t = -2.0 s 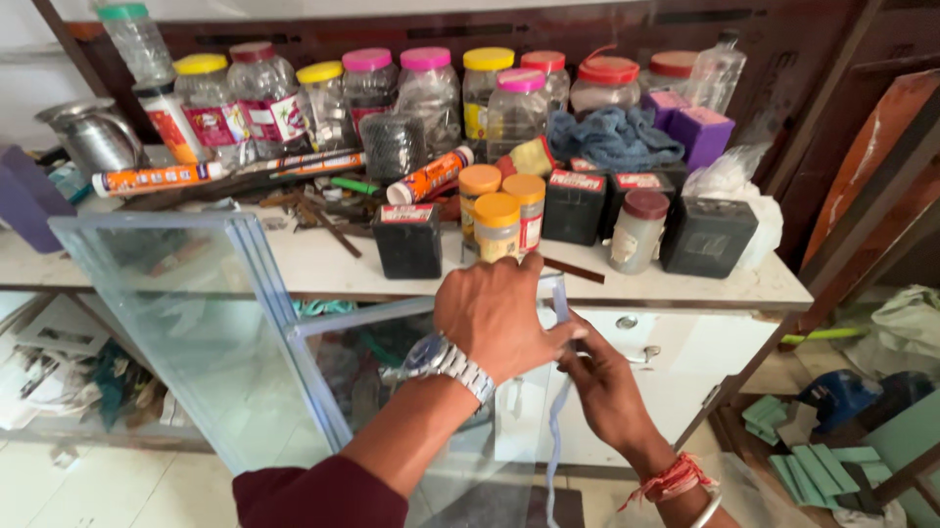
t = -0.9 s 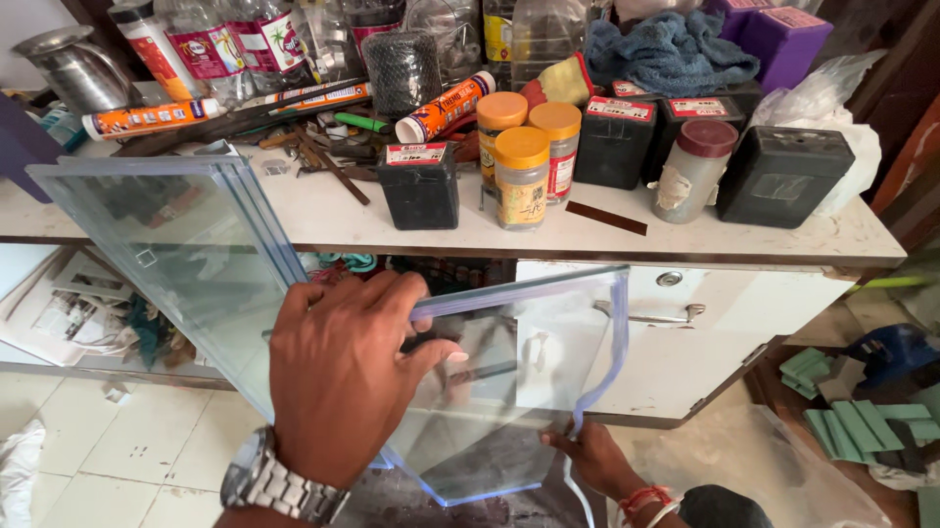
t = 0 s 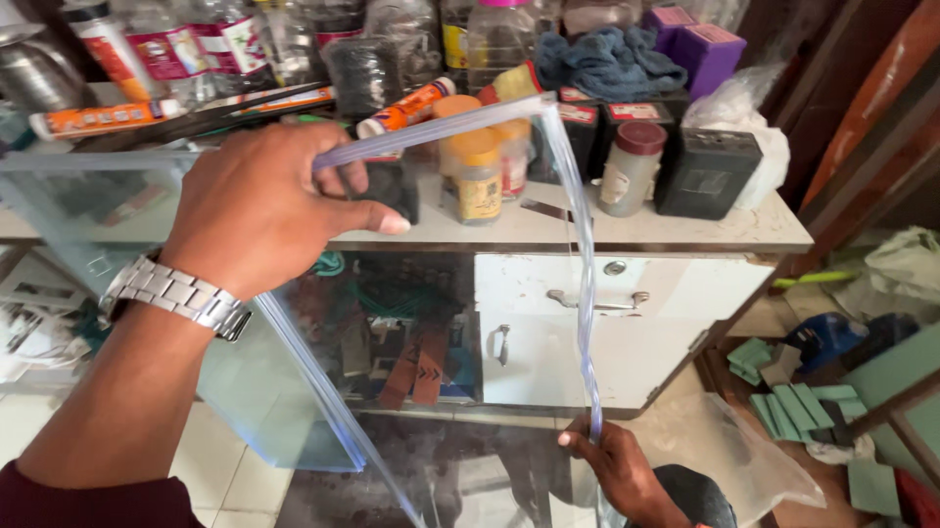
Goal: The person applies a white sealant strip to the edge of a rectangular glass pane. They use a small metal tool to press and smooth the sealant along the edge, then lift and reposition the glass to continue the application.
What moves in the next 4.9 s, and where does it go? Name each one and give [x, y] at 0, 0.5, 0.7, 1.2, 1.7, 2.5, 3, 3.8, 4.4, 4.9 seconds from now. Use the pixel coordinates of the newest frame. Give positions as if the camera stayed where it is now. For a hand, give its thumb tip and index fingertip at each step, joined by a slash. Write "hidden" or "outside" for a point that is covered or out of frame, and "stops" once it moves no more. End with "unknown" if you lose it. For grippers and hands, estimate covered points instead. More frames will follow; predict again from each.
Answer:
long rectangular glass pane: [463, 345] [372, 369] [340, 364] [452, 341] [479, 362] [333, 424] [491, 419] [483, 488] [479, 513] [482, 503]
translucent bluish-white sealing strip: [593, 396] [514, 373] [495, 363] [579, 372] [595, 353] [489, 323] [589, 315] [539, 432] [510, 472] [281, 490]
left hand: [396, 231]/[338, 196] [201, 304]/[131, 297] [156, 298]/[79, 291] [350, 141]/[313, 140] [359, 145]/[325, 138] [117, 477]/[76, 500] [268, 470]/[252, 483] outside outside/[197, 520] [236, 521]/[205, 495]
right hand: [566, 437]/[573, 453] [513, 405]/[525, 417] [503, 407]/[518, 417] [553, 417]/[552, 432] [584, 400]/[588, 414] [547, 349]/[546, 342] [646, 339]/[659, 316] [600, 446]/[607, 430] [593, 456]/[586, 430] outside/[295, 466]

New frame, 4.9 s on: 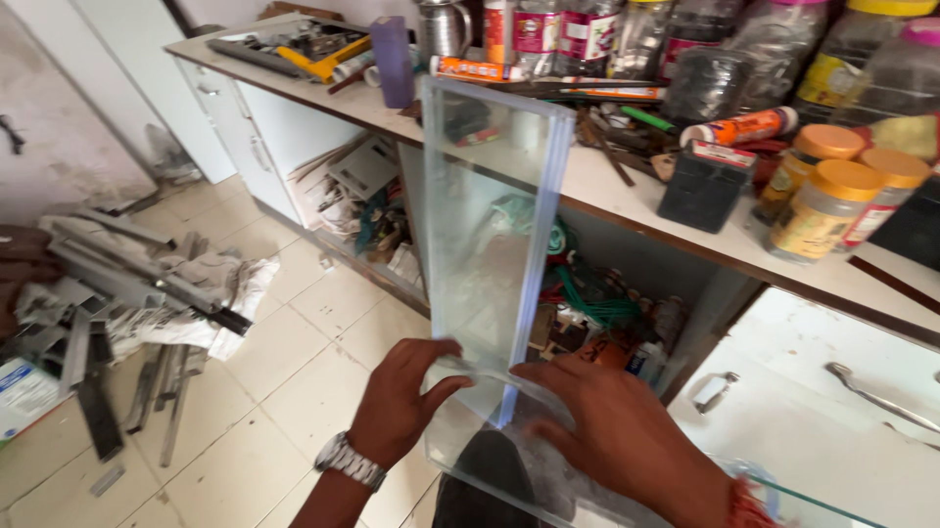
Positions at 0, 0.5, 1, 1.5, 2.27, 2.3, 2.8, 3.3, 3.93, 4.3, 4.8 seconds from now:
long rectangular glass pane: [676, 502] [622, 475] [630, 478] [644, 481] [623, 458] [623, 459] [601, 457] [608, 456] [659, 484] [668, 496] [667, 500]
translucent bluish-white sealing strip: [507, 381] [493, 365] [490, 375] [505, 370] [551, 378] [552, 378] [545, 388] [559, 396] [616, 408] [615, 415] [610, 420]
left hand: [467, 383]/[455, 352] [473, 379]/[460, 361] [469, 378]/[467, 363] [496, 386]/[491, 362] [515, 392]/[519, 369] [515, 392]/[519, 370] [517, 392]/[522, 380] [533, 412]/[532, 376] [575, 429]/[574, 398] [577, 418]/[574, 404] [569, 414]/[566, 404]
right hand: [537, 433]/[523, 371] [551, 369]/[513, 359] [544, 388]/[507, 373] [564, 393]/[513, 364] [604, 392]/[565, 371] [608, 392]/[566, 371] [614, 416]/[563, 396] [632, 432]/[566, 388] [672, 425]/[636, 401] [718, 462]/[642, 418] [714, 474]/[632, 424]

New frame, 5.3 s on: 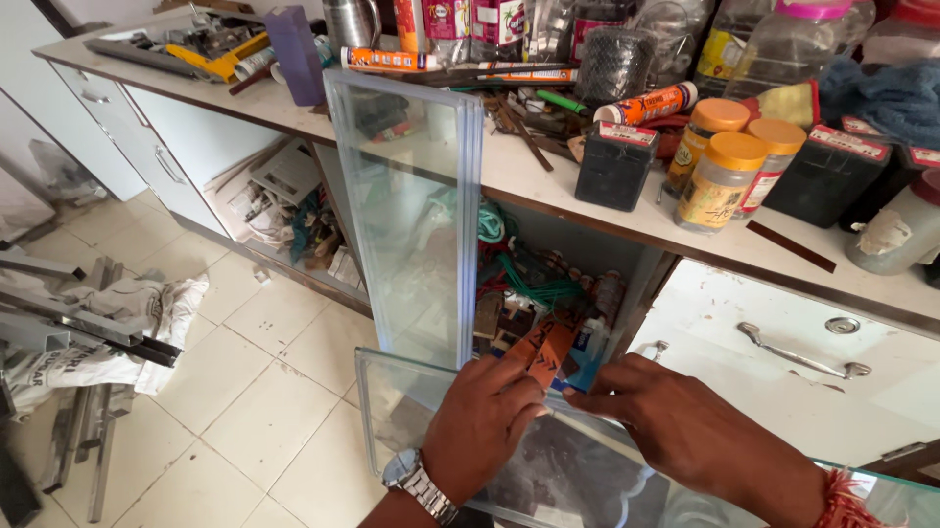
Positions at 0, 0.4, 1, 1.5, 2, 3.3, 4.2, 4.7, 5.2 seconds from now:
long rectangular glass pane: [624, 481] [630, 488] [641, 485] [657, 493] [678, 500] [691, 516] [698, 506] [694, 503] [682, 501]
translucent bluish-white sealing strip: [561, 403] [586, 404] [608, 407] [643, 431] [667, 423] [706, 443] [777, 415] [750, 426] [743, 441]
left hand: [543, 415]/[534, 402] [570, 420]/[561, 403] [570, 410]/[573, 403] [615, 436]/[613, 416] [628, 441]/[625, 430] [658, 454]/[657, 445] [658, 444]/[657, 433] [651, 444]/[652, 434] [648, 447]/[667, 430]
right hand: [632, 426]/[564, 393] [650, 425]/[605, 401] [694, 422]/[627, 393] [691, 446]/[629, 414] [727, 431]/[687, 405] [751, 445]/[712, 427] [882, 445]/[862, 396] [881, 458]/[830, 419] [860, 467]/[792, 428]

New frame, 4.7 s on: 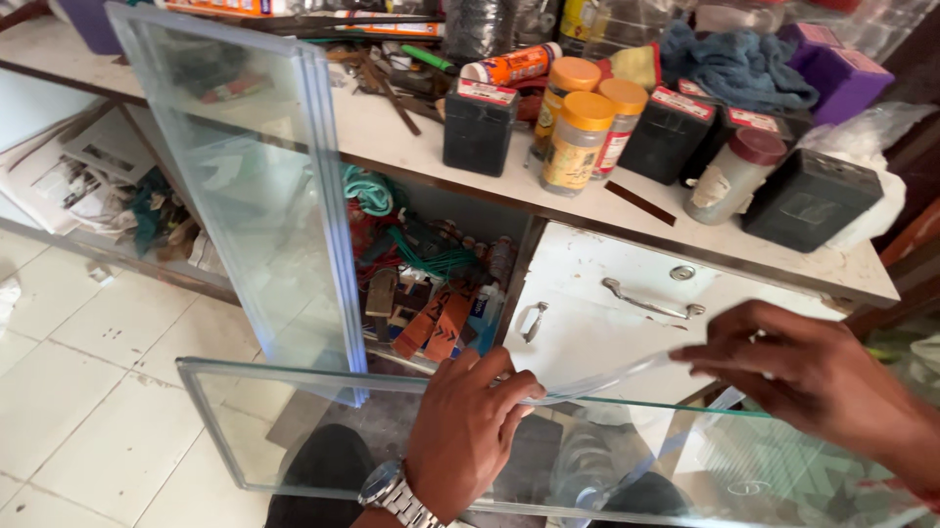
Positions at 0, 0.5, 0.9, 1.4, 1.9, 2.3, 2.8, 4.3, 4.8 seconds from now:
long rectangular glass pane: [573, 456] [563, 456] [564, 457] [557, 457] [556, 463] [559, 462] [574, 461] [449, 461] [463, 459]
translucent bluish-white sealing strip: [617, 375] [612, 390] [599, 385] [592, 403] [597, 418] [610, 420] [624, 414] [475, 414] [510, 403]
left hand: [533, 408]/[533, 398] [530, 412]/[547, 392] [552, 406]/[566, 380] [546, 408]/[566, 389] [549, 418]/[572, 407] [588, 422]/[596, 406] [579, 428]/[594, 408] [285, 416]/[280, 377] [471, 427]/[473, 402]
right hand: [717, 386]/[679, 358] [702, 396]/[651, 370] [662, 402]/[620, 370] [686, 428]/[601, 403] [697, 438]/[602, 416] [681, 445]/[605, 407] [667, 449]/[627, 397] [494, 429]/[485, 405] [511, 443]/[497, 396]

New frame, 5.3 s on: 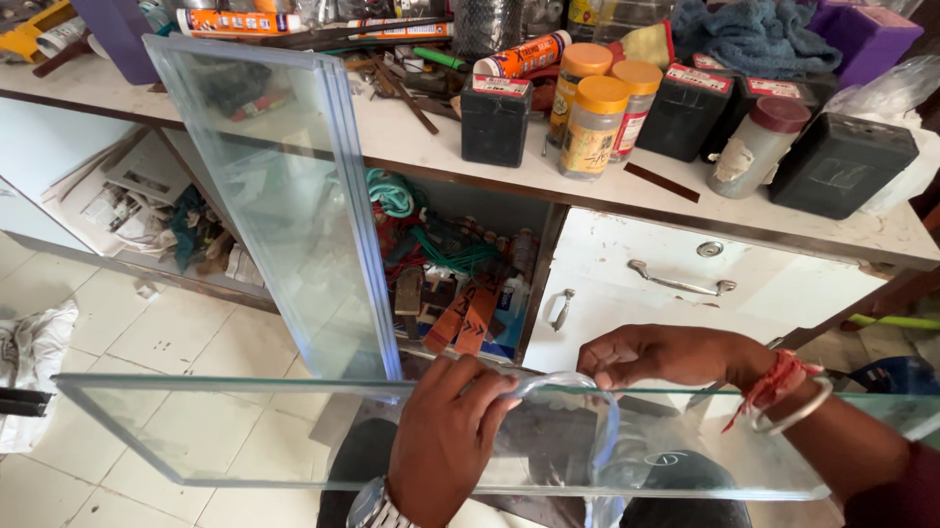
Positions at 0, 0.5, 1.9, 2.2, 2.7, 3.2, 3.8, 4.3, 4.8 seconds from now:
long rectangular glass pane: [507, 440] [522, 428] [516, 432] [519, 431] [515, 433] [517, 434] [521, 435] [504, 434] [465, 436]
translucent bluish-white sealing strip: [561, 380] [563, 353] [593, 344] [592, 349] [572, 365] [561, 377] [559, 381] [588, 379] [614, 368]
left hand: [514, 403]/[508, 384] [515, 377]/[507, 361] [515, 383]/[507, 366] [518, 377]/[513, 356] [527, 392]/[524, 365] [531, 392]/[529, 376] [539, 385]/[529, 377] [569, 394]/[561, 375] [569, 403]/[561, 384]
right hand: [595, 386]/[591, 396] [592, 368]/[590, 370] [659, 346]/[651, 323] [654, 334]/[664, 341] [621, 358]/[587, 347] [641, 380]/[574, 370] [659, 406]/[569, 368] [640, 394]/[578, 370] [660, 365]/[642, 352]

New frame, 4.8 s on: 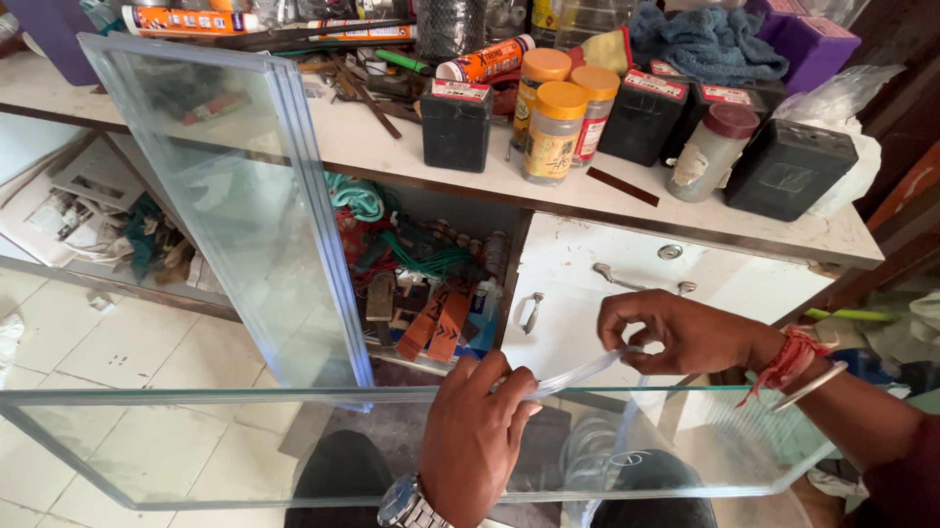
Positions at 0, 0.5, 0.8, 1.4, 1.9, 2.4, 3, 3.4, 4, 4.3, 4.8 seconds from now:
long rectangular glass pane: [433, 447] [433, 444] [436, 445] [421, 458] [412, 455] [410, 456] [418, 445] [413, 443] [406, 449] [417, 449] [423, 443]
translucent bluish-white sealing strip: [580, 373] [583, 384] [584, 384] [629, 408] [642, 397] [637, 396] [644, 376] [650, 390] [653, 398] [658, 402] [613, 391]
left hand: [536, 410]/[527, 391] [550, 401]/[549, 389] [557, 396]/[558, 383] [603, 426]/[603, 407] [600, 427]/[597, 405] [602, 423]/[596, 405] [591, 408]/[603, 382] [580, 404]/[612, 388] [574, 415]/[606, 396] [467, 438]/[447, 387] [347, 414]/[317, 396]
right hand: [626, 367]/[608, 355] [664, 389]/[602, 377] [676, 387]/[592, 376] [670, 421]/[619, 396] [684, 426]/[658, 419] [672, 424]/[640, 425] [711, 376]/[668, 358] [730, 401]/[660, 381] [719, 425]/[666, 383] [690, 420]/[669, 385] [643, 409]/[621, 380]

